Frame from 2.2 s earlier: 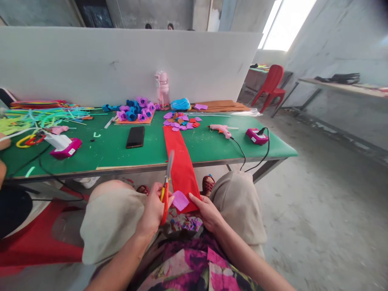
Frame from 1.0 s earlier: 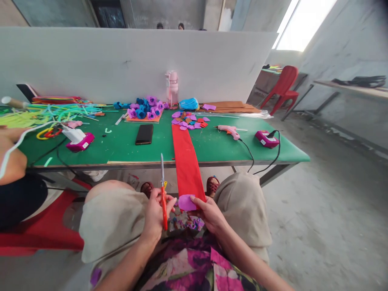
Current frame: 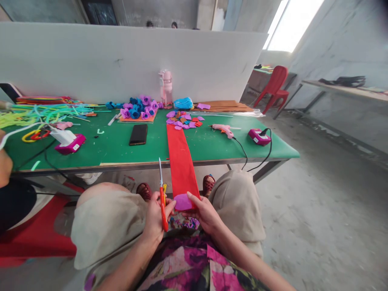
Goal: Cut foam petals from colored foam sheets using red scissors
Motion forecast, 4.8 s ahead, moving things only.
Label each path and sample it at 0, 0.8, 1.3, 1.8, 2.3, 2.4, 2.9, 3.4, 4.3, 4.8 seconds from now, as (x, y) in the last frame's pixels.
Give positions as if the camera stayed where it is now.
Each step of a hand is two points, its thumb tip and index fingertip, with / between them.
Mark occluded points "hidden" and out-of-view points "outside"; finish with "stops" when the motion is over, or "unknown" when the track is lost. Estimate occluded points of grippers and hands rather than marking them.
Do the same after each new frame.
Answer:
red and yellow scissors: (162, 192) (161, 189) (166, 190) (170, 188) (186, 188) (187, 188) (175, 210) (189, 208) (189, 207) (191, 201)
long red foam strip: (181, 163) (183, 163) (182, 163) (183, 161) (192, 158) (194, 159) stops
purple petal template: (182, 202) (185, 202) (185, 199) (189, 198) (205, 193) (206, 194) (212, 194) (214, 194) (213, 195) (214, 197)
left hand: (179, 200)/(167, 198) (175, 197)/(167, 193) (183, 198)/(174, 194) (188, 197)/(179, 191) (202, 194)/(192, 187) (200, 195)/(192, 189) (173, 220)/(172, 219) (182, 216)/(184, 214) (177, 218)/(184, 215) (177, 205)/(183, 206)
right hand: (187, 193)/(183, 199) (186, 199)/(186, 200) (188, 205)/(187, 205) (196, 199)/(195, 201) (206, 191)/(202, 191) (207, 191)/(204, 191) (212, 189)/(212, 187) stops

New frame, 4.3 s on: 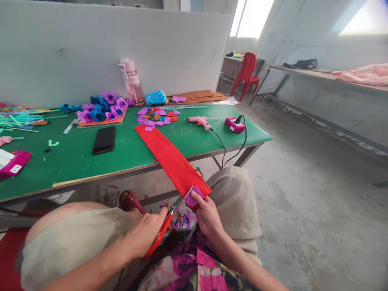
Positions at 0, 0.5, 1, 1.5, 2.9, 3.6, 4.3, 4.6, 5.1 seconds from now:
red and yellow scissors: (170, 214) (171, 208) (172, 206) (176, 205) (179, 205) (172, 208) (175, 206) (183, 202) (186, 202)
purple petal template: (194, 196) (195, 198) (198, 198) (200, 198) (201, 198) (200, 198) (200, 199) stops
left hand: (158, 230)/(166, 224) (157, 215)/(164, 214) (160, 218)/(167, 213) (165, 213)/(169, 211) (168, 215)/(170, 214) (160, 218)/(160, 219) (164, 217)/(166, 217) (175, 212)/(176, 213) (180, 214)/(185, 209)

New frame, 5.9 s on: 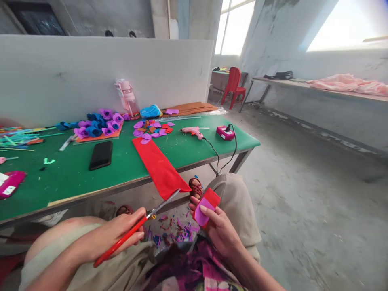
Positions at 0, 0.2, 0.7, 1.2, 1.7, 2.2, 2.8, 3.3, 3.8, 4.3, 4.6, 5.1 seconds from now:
red and yellow scissors: (154, 226) (143, 231) (112, 181) (122, 178) (145, 163) (150, 160) (150, 160) (150, 160) (151, 160) (133, 163) (140, 173) (106, 139)
long red foam strip: (159, 168) (158, 176) (163, 159) (183, 147) (196, 132) (215, 114) (202, 84) (178, 110) stops
purple petal template: (203, 213) (185, 203) (187, 170) (212, 143) (218, 119) (233, 86) (217, 69) (210, 120) (151, 125) (177, 115) (169, 117) (145, 139)
short folded red foam piece: (210, 204) (190, 192) (190, 161) (212, 133) (217, 109) (233, 74) (223, 62) (215, 109) (155, 116) (183, 111) (176, 112) (147, 130)
right hand: (200, 206)/(195, 200) (184, 198)/(184, 196) (181, 169)/(183, 166) (206, 142)/(208, 142) (211, 119)/(210, 119) (220, 89)/(223, 88) (215, 67)/(215, 70) (208, 115)/(206, 118) (146, 119)/(149, 120) (176, 112)/(180, 112) (168, 113)/(174, 115) (140, 136)/(143, 139)

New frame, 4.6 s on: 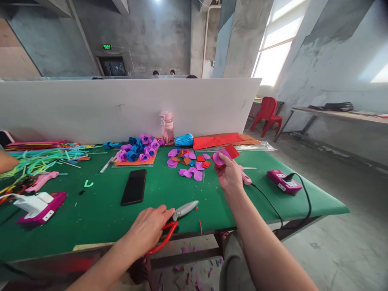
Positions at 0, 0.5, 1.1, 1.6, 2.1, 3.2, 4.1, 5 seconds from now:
red and yellow scissors: (173, 218) (148, 173) (162, 184) (164, 184) (166, 185) (178, 202) stops
purple petal template: (220, 157) (191, 183) (180, 205) (184, 199) (188, 196) (199, 191) stops
short folded red foam piece: (230, 153) (195, 172) (182, 193) (179, 187) (182, 184) (193, 181) stops
left hand: (156, 227)/(174, 215) (153, 181)/(154, 167) (175, 191)/(171, 178) (179, 189)/(171, 176) (179, 186)/(172, 178) (168, 212)/(178, 203) stops
right hand: (219, 153)/(226, 155) (187, 179)/(188, 180) (174, 202)/(173, 201) (183, 190)/(179, 192) (185, 188)/(184, 191) (195, 183)/(196, 192) stops

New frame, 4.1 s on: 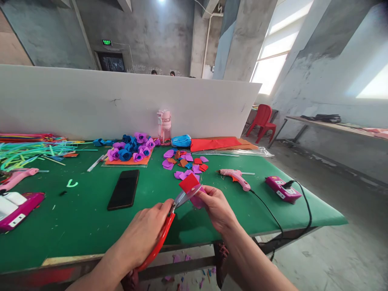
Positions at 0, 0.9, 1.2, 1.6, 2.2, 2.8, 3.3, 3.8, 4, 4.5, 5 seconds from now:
red and yellow scissors: (173, 209) (173, 209) (172, 209) (173, 210) (173, 212) (175, 211) (177, 211) (165, 200) (160, 195) (171, 199) (155, 188)
purple petal template: (198, 198) (198, 197) (197, 198) (197, 198) (198, 199) (201, 200) (200, 204) (199, 203) (194, 206) (185, 222) (181, 185)
left hand: (160, 222)/(173, 212) (161, 221)/(172, 211) (161, 221)/(174, 211) (161, 220)/(174, 209) (160, 221)/(170, 221) (162, 227)/(169, 227) (171, 225)/(172, 228) unknown
right hand: (193, 189)/(192, 196) (194, 189)/(193, 196) (193, 190)/(193, 197) (194, 190)/(193, 197) (194, 191)/(192, 197) (197, 188)/(196, 194) (195, 193)/(195, 199) (195, 193)/(194, 199) (189, 200)/(189, 203) (177, 218)/(177, 202) (181, 190)/(179, 185)

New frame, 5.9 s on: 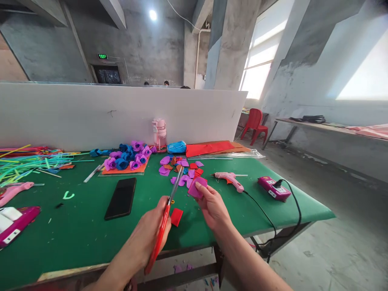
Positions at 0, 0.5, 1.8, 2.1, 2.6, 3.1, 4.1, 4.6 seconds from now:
red and yellow scissors: (169, 204) (178, 209) (180, 210) (180, 210) (180, 212) (179, 214) (170, 201) (165, 196)
purple petal template: (197, 188) (196, 193) (197, 194) (197, 194) (198, 194) (201, 198) (185, 223) (186, 205)
short folded red foam piece: hidden hidden hidden hidden hidden hidden (185, 211) (182, 197)
left hand: (169, 216)/(172, 212) (170, 224)/(177, 219) (169, 223)/(177, 219) (168, 225)/(177, 220) (170, 229)/(177, 223) (169, 232)/(175, 230) (182, 214)/(178, 199) (175, 204)/(172, 193)
right hand: (196, 184)/(195, 183) (194, 189)/(192, 189) (194, 189)/(192, 188) (194, 190)/(192, 191) (195, 191)/(192, 192) (197, 194)/(194, 194) (178, 218)/(186, 224) (182, 200)/(182, 202)

